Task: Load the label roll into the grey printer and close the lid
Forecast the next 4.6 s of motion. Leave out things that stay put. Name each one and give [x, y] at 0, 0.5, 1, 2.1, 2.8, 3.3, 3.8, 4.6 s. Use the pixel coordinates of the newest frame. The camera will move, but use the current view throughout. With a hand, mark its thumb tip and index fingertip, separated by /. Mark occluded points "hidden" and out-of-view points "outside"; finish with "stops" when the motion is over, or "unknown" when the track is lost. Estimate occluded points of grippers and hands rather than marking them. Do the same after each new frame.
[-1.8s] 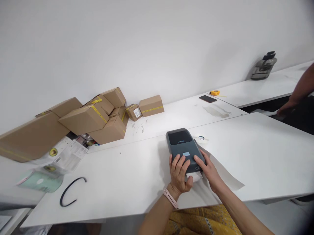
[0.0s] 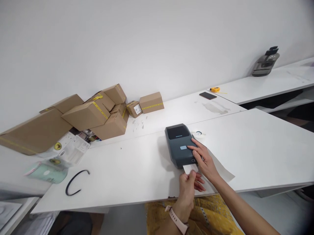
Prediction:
grey label printer: [182, 146] [181, 146] [182, 145] [179, 137] stops
narrow white label roll: hidden hidden hidden [180, 142] [180, 141] [194, 141] [211, 140] hidden
left hand: [198, 171]/[204, 183] [164, 161]/[162, 152] [170, 158]/[165, 150] [173, 135]/[164, 130] [169, 136]/[164, 129] [168, 136]/[164, 130] stops
right hand: [195, 152]/[188, 148] [188, 155]/[182, 148] [190, 152]/[187, 140] [185, 106]/[182, 102] [173, 141]/[172, 138] unknown

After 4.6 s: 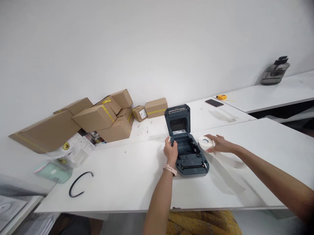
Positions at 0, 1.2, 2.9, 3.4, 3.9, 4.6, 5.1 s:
grey label printer: [185, 144] [184, 140] [185, 143] [180, 147] [173, 153] stops
wide white label roll: [206, 144] [183, 146] [183, 149] [183, 149] [183, 149] [183, 149] [170, 161]
right hand: [207, 149]/[202, 139] [190, 154]/[179, 144] [194, 142]/[193, 137] [191, 146]/[189, 141] [186, 156]/[185, 148] [199, 196]/[180, 189] [196, 197]/[180, 193]

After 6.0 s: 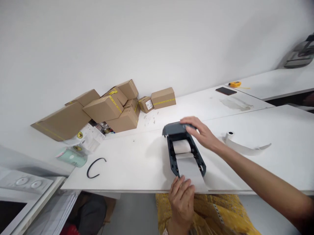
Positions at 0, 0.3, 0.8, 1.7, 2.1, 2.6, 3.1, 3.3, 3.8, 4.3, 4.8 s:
grey label printer: [183, 146] [185, 151] [184, 152] [184, 152] [185, 153] [185, 152] [184, 153] [183, 153] [183, 151] [184, 153] [184, 150]
left hand: [189, 190]/[195, 189] [187, 189]/[194, 188] [189, 192]/[192, 187] [176, 158]/[172, 150] [169, 176]/[170, 174] [194, 182]/[194, 193] [193, 191]/[195, 201] [171, 179]/[174, 182] [179, 172]/[168, 158] [189, 176]/[167, 158] [177, 168]/[166, 154]
right hand: [187, 127]/[180, 123] [198, 168]/[191, 157] [197, 165]/[193, 164] [196, 158]/[197, 149] [202, 167]/[198, 153] [203, 169]/[193, 158] [195, 167]/[188, 161] [191, 166]/[184, 158] [188, 168]/[184, 158] [192, 174]/[196, 151] [192, 167]/[197, 145]

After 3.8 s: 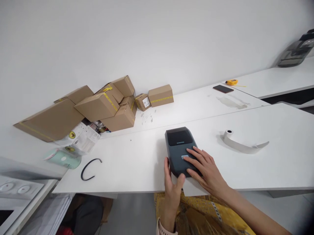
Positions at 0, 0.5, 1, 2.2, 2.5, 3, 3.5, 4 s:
grey label printer: [183, 151] [184, 153] [184, 150] [181, 140] [182, 142] [180, 139] stops
left hand: [180, 173]/[167, 159] [189, 177]/[166, 158] [177, 170]/[165, 154] [170, 141]/[165, 137] [169, 142]/[164, 134] [171, 141]/[167, 132] [170, 141]/[166, 133] [169, 141]/[161, 133]
right hand: [189, 169]/[184, 159] [193, 175]/[196, 152] [192, 169]/[198, 145] [184, 132]/[179, 127] [178, 141]/[172, 137] [169, 117]/[166, 117] [182, 151]/[172, 141] [183, 153]/[172, 143]

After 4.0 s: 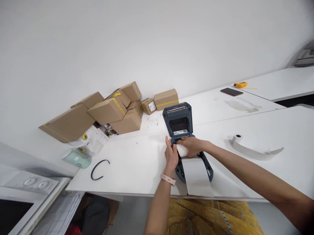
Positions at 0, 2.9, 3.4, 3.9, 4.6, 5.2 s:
narrow white label roll: [237, 140] [185, 146] hidden hidden [188, 151] [187, 153]
wide white label roll: [184, 150] [213, 141] stops
left hand: [174, 144]/[167, 137] [176, 144]/[168, 137] [178, 143]/[170, 137] [178, 144]/[171, 138] [180, 144]/[172, 137] [190, 184]/[197, 174]
right hand: [189, 157]/[178, 146] [185, 150]/[184, 147] unknown

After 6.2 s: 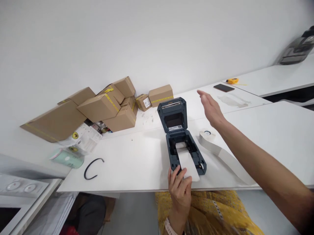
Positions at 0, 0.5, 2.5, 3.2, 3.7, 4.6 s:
grey label printer: [180, 138] [184, 144] [185, 153] [184, 151] stops
right hand: [202, 96]/[196, 92] [197, 142]/[190, 134] [197, 159]/[201, 149] [207, 169]/[196, 158] [205, 169]/[196, 159] [189, 166]/[184, 155]

